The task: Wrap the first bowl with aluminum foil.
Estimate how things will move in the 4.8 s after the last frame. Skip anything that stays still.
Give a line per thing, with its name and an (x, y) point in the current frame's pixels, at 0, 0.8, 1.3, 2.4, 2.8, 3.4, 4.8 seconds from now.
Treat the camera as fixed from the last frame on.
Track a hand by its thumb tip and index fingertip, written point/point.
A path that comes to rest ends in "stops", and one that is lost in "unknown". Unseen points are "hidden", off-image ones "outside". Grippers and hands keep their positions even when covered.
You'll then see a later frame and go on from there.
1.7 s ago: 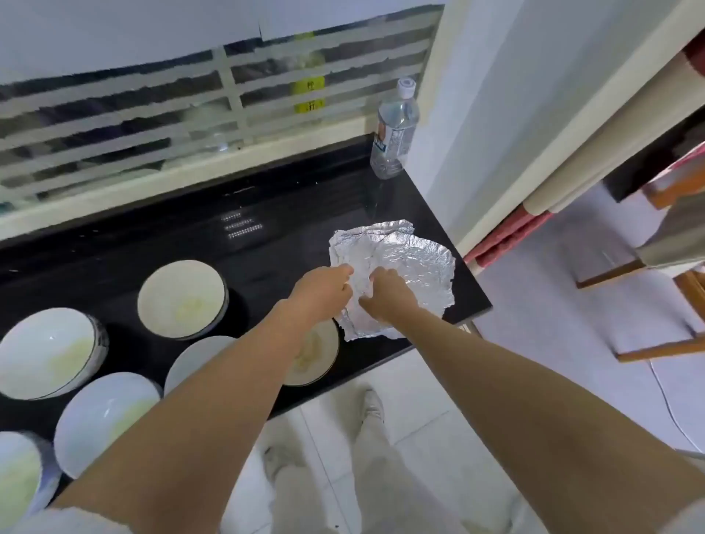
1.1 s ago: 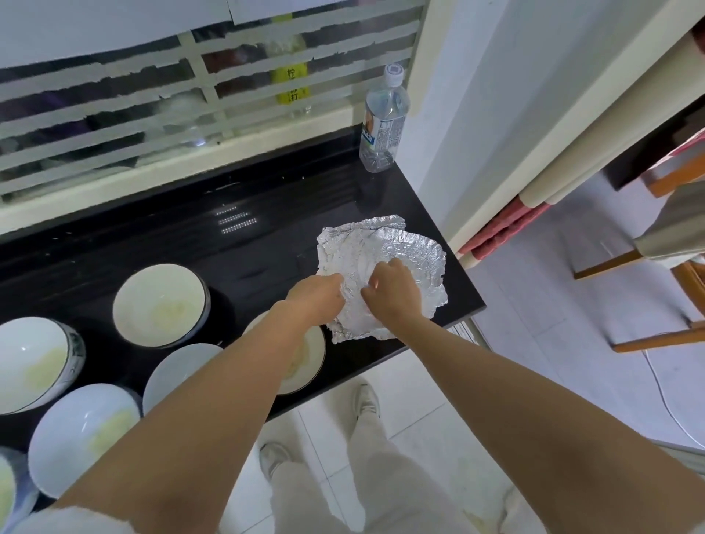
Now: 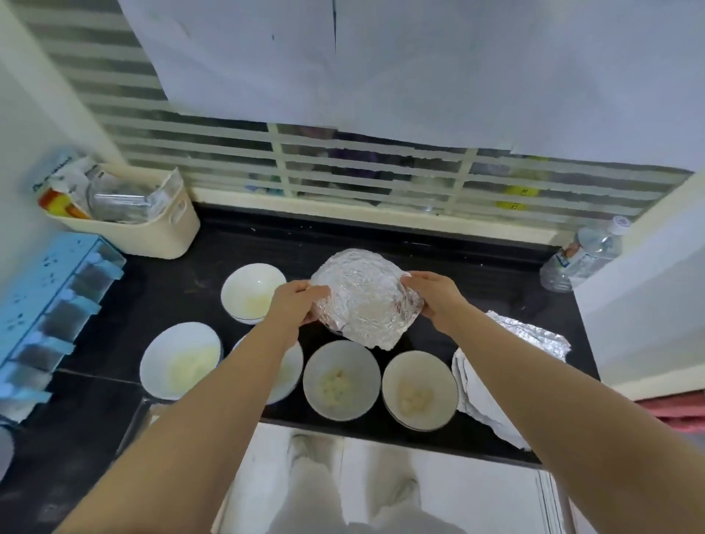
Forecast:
left hand: (330, 294)/(323, 296) (324, 298)/(320, 301) (325, 306)/(315, 305) (374, 304)/(352, 275) (374, 296)/(360, 266) (373, 314)/(353, 267) (344, 269)/(344, 267)
right hand: (399, 280)/(400, 278) (376, 300)/(390, 306) (384, 300)/(412, 294) (366, 283)/(383, 262) (365, 272)/(372, 258) (364, 274)/(371, 261) (386, 270)/(382, 267)

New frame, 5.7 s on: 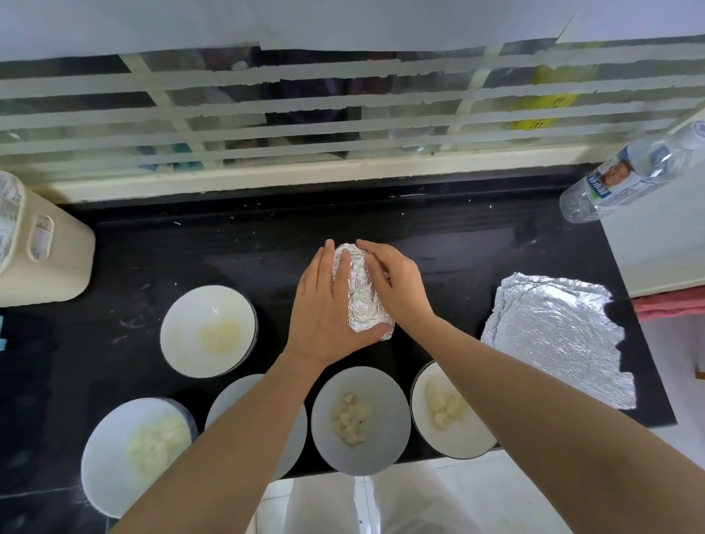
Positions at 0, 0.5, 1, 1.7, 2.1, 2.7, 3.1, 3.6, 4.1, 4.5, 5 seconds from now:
left hand: (388, 319)/(341, 256) (384, 332)/(346, 253) (401, 320)/(337, 259) (399, 318)/(338, 259) (399, 318)/(338, 259) (398, 318)/(339, 258) (399, 319)/(348, 254) (398, 323)/(339, 250) (395, 323)/(333, 258) (397, 332)/(335, 254) (388, 338)/(332, 264)
right hand: (370, 257)/(361, 242) (376, 261)/(363, 253) (359, 245)/(359, 257) (361, 246)/(356, 258) (371, 248)/(367, 267) (370, 250)/(356, 262) (370, 250)/(357, 263) (376, 244)/(367, 227) (357, 259)/(349, 250) (365, 252)/(346, 255) (365, 253)/(352, 246)

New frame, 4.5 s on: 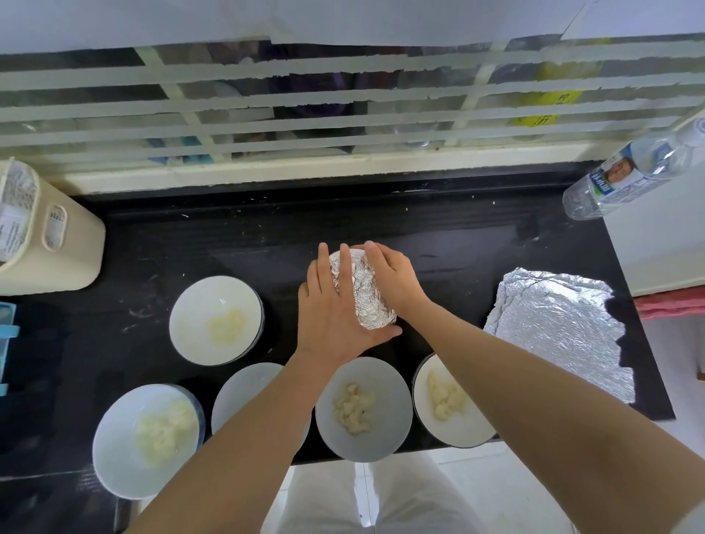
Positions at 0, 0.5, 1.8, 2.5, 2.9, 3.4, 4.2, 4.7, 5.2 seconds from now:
aluminum foil sheet: (360, 288) (357, 290) (353, 279) (340, 273) (340, 274) (339, 274) stops
white bowl with chopped food: hidden hidden (350, 284) (335, 279) (334, 279) (333, 280) (331, 275) stops
left hand: (400, 324)/(340, 247) (392, 329)/(337, 256) (390, 305)/(362, 245) (378, 293)/(339, 237) (379, 293)/(340, 237) (382, 290)/(336, 236) (369, 298)/(345, 243) stops
right hand: (369, 245)/(351, 248) (369, 246)/(357, 240) (390, 271)/(380, 258) (379, 282)/(373, 275) (377, 275)/(376, 275) (374, 278)/(368, 276) (388, 282)/(366, 259) (377, 279)/(375, 275) (379, 279)/(373, 275)

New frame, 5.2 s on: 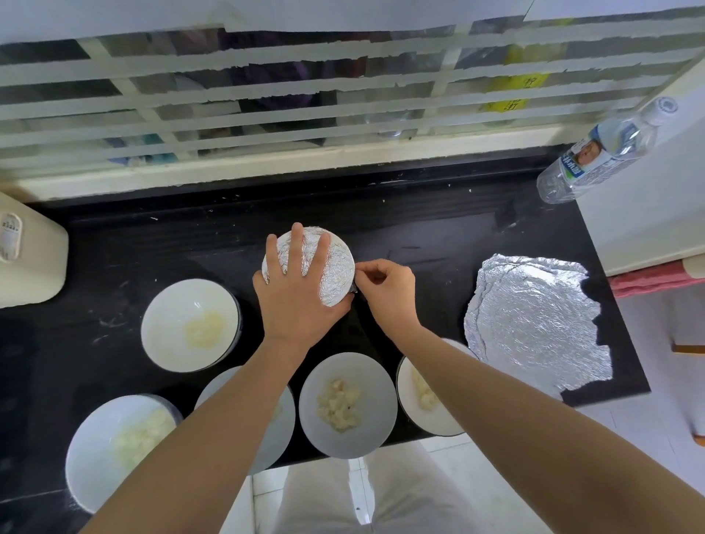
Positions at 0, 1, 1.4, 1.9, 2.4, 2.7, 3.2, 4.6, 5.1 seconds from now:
aluminum foil sheet: (313, 266) (305, 260) (304, 259) (305, 259) (303, 257) (304, 259) (302, 259) (298, 260) (295, 259)
white bowl with chopped food: (308, 270) (303, 265) (302, 264) (302, 265) (301, 263) (302, 265) (300, 265) (296, 267) (292, 265)
left hand: (349, 292)/(320, 238) (348, 287)/(334, 234) (343, 284)/(334, 233) (343, 281)/(333, 233) (356, 274)/(320, 223) (349, 288)/(330, 234) (339, 284)/(327, 233) (350, 277)/(322, 226) (338, 273)/(323, 231)
right hand: (358, 273)/(352, 269) (359, 258)/(339, 246) (350, 261)/(340, 244) (352, 262)/(345, 254) (340, 256)/(344, 233) (338, 250)/(344, 229) (345, 254)/(338, 249) (329, 253)/(321, 236) (338, 253)/(332, 249)

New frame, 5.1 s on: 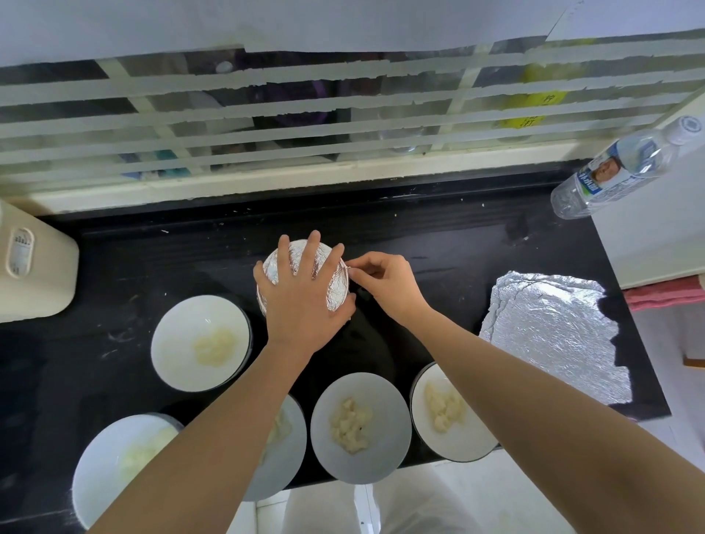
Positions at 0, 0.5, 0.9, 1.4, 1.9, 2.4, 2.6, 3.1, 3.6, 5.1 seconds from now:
aluminum foil sheet: (306, 275) (307, 276) (307, 275) (313, 278) (313, 278) (313, 279) (312, 279) (312, 279) (316, 284) (322, 308)
white bowl with chopped food: (303, 282) (303, 282) (304, 281) (311, 285) (309, 284) (308, 284) (307, 284) (308, 284) (313, 291) (320, 314)
left hand: (350, 290)/(335, 247) (350, 291)/(335, 247) (352, 292)/(335, 249) (366, 298)/(332, 239) (354, 302)/(336, 253) (352, 302)/(335, 252) (352, 302)/(335, 253) (352, 301)/(335, 253) (371, 298)/(335, 254) (369, 332)/(351, 284)
right hand: (351, 269)/(344, 265) (346, 265)/(344, 264) (347, 271)/(341, 269) (343, 259)/(336, 254) (367, 282)/(351, 262) (353, 277)/(348, 273) (351, 276)/(349, 273) (351, 272)/(349, 274) (348, 277)/(345, 272) (366, 310)/(366, 310)

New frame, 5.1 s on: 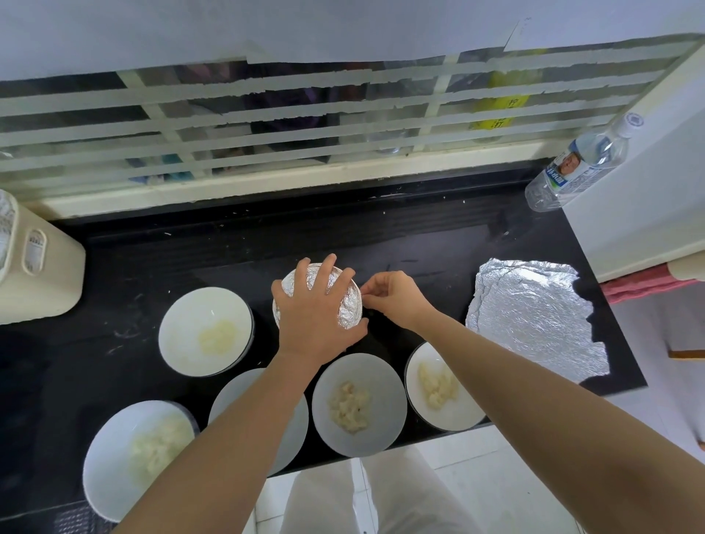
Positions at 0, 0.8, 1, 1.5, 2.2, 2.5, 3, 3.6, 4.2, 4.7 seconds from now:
left hand: (364, 316)/(346, 274) (370, 307)/(338, 259) (365, 298)/(318, 249) (366, 325)/(337, 272) (360, 322)/(336, 273) (360, 323)/(336, 274) (360, 323)/(336, 273) (372, 311)/(324, 256) (363, 315)/(337, 271) (362, 314)/(337, 270)
right hand: (360, 298)/(360, 298) (354, 297)/(347, 290) (346, 279)/(342, 275) (343, 276)/(336, 276) (360, 296)/(350, 287) (358, 292)/(356, 290) (367, 297)/(353, 292) (354, 282)/(342, 276) (359, 291)/(357, 291) (361, 290)/(356, 293)

